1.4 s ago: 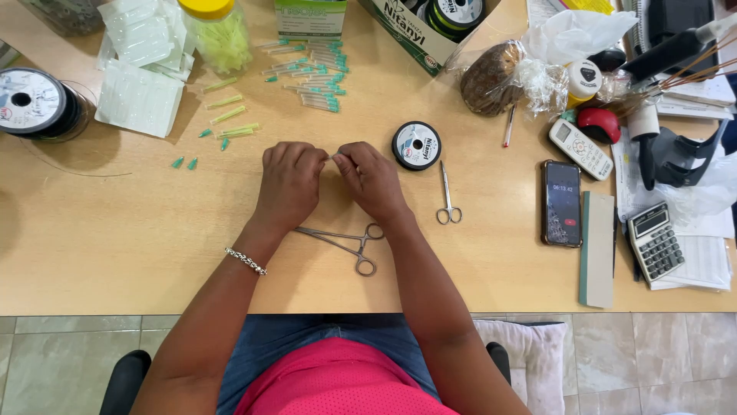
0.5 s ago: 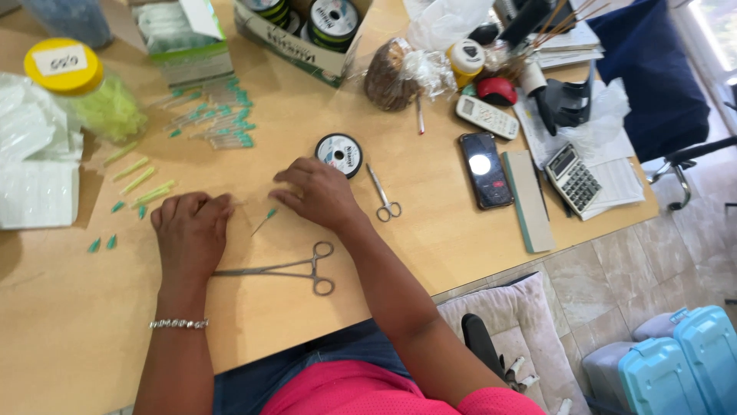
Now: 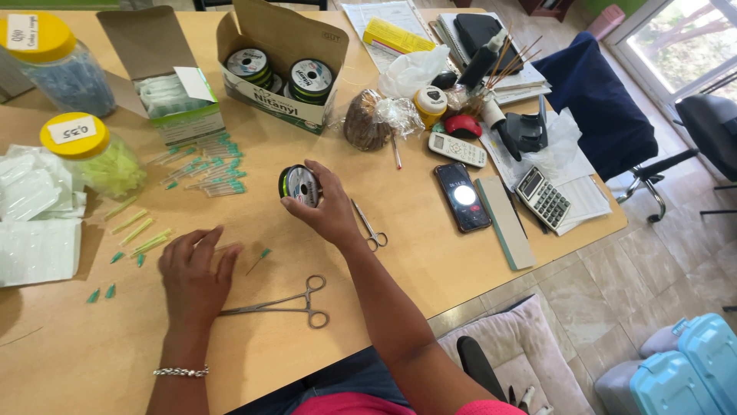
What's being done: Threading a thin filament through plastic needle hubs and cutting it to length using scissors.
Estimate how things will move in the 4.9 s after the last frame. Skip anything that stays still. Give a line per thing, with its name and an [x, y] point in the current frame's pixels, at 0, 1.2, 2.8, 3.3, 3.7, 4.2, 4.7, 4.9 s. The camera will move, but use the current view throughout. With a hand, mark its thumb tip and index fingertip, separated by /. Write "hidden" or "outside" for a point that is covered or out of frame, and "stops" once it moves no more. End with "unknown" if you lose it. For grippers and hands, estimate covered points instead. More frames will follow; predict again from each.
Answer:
black Nitanyl filament spool: [299, 187] [281, 240] [341, 297] [349, 315] [347, 300] [351, 304] [328, 238] [317, 238]
left hand: [239, 247]/[220, 228] [255, 272]/[251, 248] unknown
right hand: [283, 205]/[308, 159] [279, 251]/[290, 225] [317, 305]/[306, 291] [325, 293]/[319, 296] [327, 287]/[325, 287] [331, 291]/[329, 290] [304, 219]/[308, 217] [294, 218]/[301, 216]

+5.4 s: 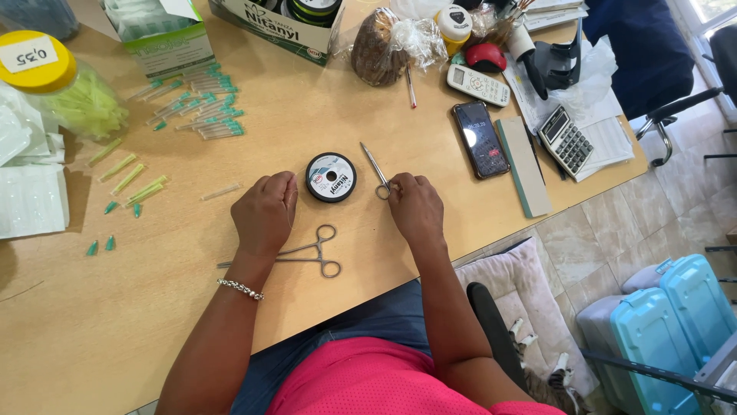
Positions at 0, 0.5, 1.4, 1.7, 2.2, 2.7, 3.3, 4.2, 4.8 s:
small steel scissors: [378, 172] [373, 170] [318, 208] [307, 188] [378, 180] [362, 172] stops
needle with teal plastic hub: [271, 206] [271, 206] [271, 206] [271, 206] [271, 206] hidden hidden [201, 165] [199, 163]
thin yellow filament strand: hidden hidden [295, 179] [296, 181] [297, 186] [299, 190] hidden hidden [253, 180]
left hand: [293, 180]/[290, 177] [291, 182]/[287, 179] [287, 180]/[285, 181] [283, 179]/[281, 179] [244, 170]/[252, 169] [279, 187]/[287, 191] [267, 197]/[251, 189] [211, 168]/[202, 156] [211, 165]/[203, 160]
right hand: [395, 195]/[396, 184] [388, 190]/[390, 181] [318, 198]/[320, 226] [302, 190]/[310, 208] [380, 206]/[400, 185] [310, 194]/[310, 183] [404, 102]/[407, 101] [264, 170]/[264, 168] [261, 177]/[257, 174]

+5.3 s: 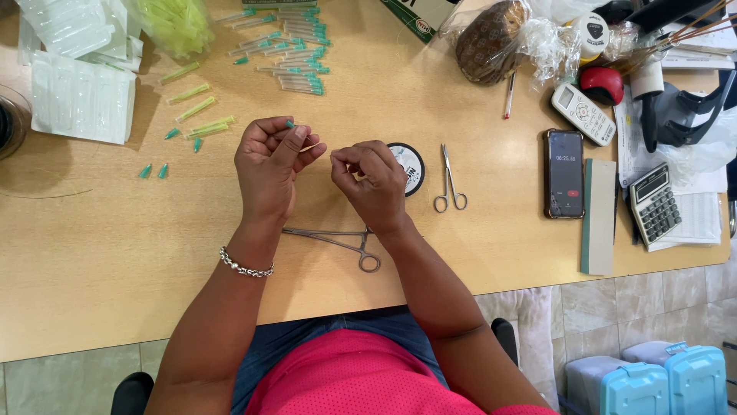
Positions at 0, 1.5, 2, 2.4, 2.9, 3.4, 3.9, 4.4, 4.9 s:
right hand: [336, 154]/[336, 153] [328, 158]/[346, 151] [330, 160]/[348, 158] [330, 160]/[347, 159] [329, 161]/[348, 155] [332, 159]/[337, 155] [335, 156]/[340, 155] [327, 163]/[340, 144] [323, 170]/[346, 152]

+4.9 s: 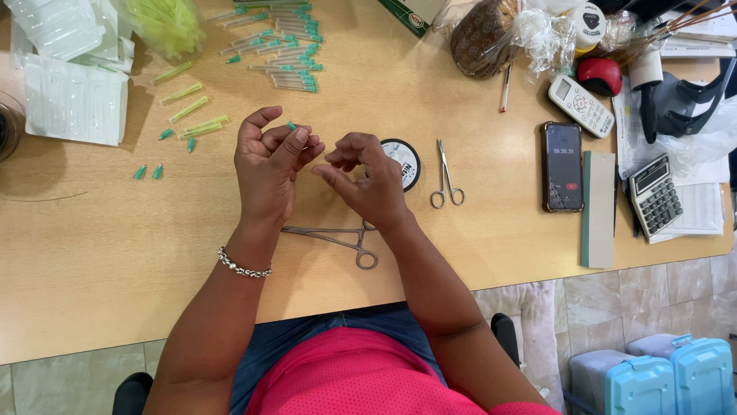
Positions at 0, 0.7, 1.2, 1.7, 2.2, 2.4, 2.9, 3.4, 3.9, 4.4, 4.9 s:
long steel forceps: [332, 236] [332, 236] [332, 236] [332, 236] [332, 236] [332, 236] [332, 236] [332, 236] [332, 236] [331, 238] [352, 232]
needle with teal plastic hub: [293, 127] [345, 167] [334, 159] [348, 170] [342, 164] [345, 167] [346, 168] [346, 168] [330, 157] [289, 138] [283, 126]
left hand: [303, 129]/[278, 111] [349, 177]/[342, 151] [337, 168]/[335, 153] [348, 179]/[347, 167] [344, 172]/[342, 160] [347, 174]/[344, 163] [347, 175]/[345, 162] [348, 177]/[347, 164] [332, 163]/[327, 150] [295, 135]/[288, 133] [282, 127]/[272, 125]
right hand: [318, 166]/[340, 148] [403, 114]/[400, 120] [452, 99]/[467, 104] [397, 119]/[395, 121] [382, 127]/[405, 108] [344, 151]/[358, 128] [371, 131]/[389, 117] [376, 126]/[394, 114] [363, 147]/[409, 100] [369, 265]/[358, 231] [371, 279]/[381, 248]

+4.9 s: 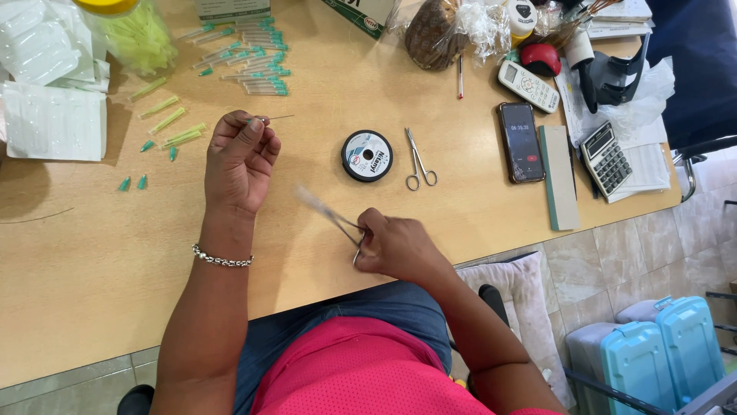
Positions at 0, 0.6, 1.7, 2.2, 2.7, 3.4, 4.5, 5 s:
long steel forceps: [336, 220] [317, 184] [327, 183] [328, 182] [328, 186] [330, 187] [328, 218] [328, 218]
needle with teal plastic hub: [259, 120] [293, 134] [306, 136] [307, 136] [305, 140] [312, 140] [327, 166] [311, 178]
thin yellow filament strand: hidden [315, 98] [334, 107] [334, 105] [338, 101] [329, 112] [309, 119] [341, 160]
left hand: [259, 120]/[248, 121] [292, 135]/[280, 135] [304, 138]/[304, 138] [304, 138]/[306, 138] [303, 140]/[306, 145] [308, 140]/[310, 145] [321, 164]/[327, 169] [304, 177]/[307, 183]
right hand: [360, 259]/[365, 229] [309, 246]/[321, 237] [316, 236]/[333, 235] [321, 231]/[336, 237] [337, 230]/[344, 245] [319, 241]/[335, 244] [344, 186]/[351, 169] [406, 158]/[402, 163]

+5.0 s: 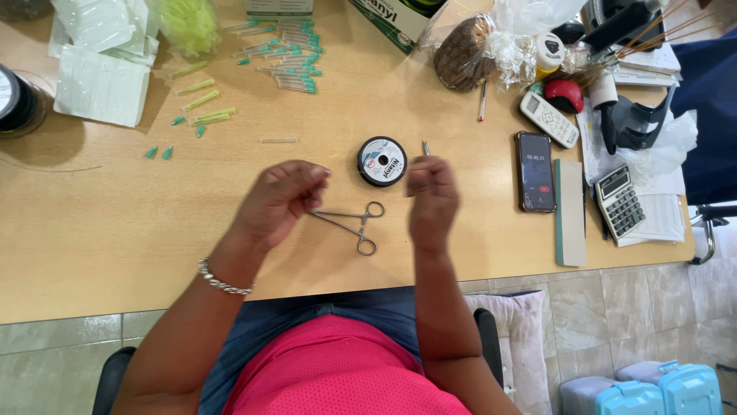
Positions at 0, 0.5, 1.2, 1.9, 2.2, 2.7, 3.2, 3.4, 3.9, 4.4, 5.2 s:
needle with teal plastic hub: [326, 173] [270, 154] [195, 127] stops
thin yellow filament strand: [357, 159] [333, 163] [305, 167] [328, 150] [345, 124] [342, 116] stops
left hand: [320, 169]/[321, 176] outside [290, 178]/[289, 163] [321, 157]/[317, 157] [336, 144]/[334, 143] [336, 159]/[335, 156] [339, 160]/[337, 158] [341, 162]/[338, 159] [341, 165]/[336, 163] stops
right hand: [420, 167]/[415, 171] [561, 177]/[572, 163] [320, 165]/[326, 169] [337, 150]/[345, 138] [359, 132]/[349, 133] [349, 138]/[346, 143] [345, 142]/[346, 146] stops

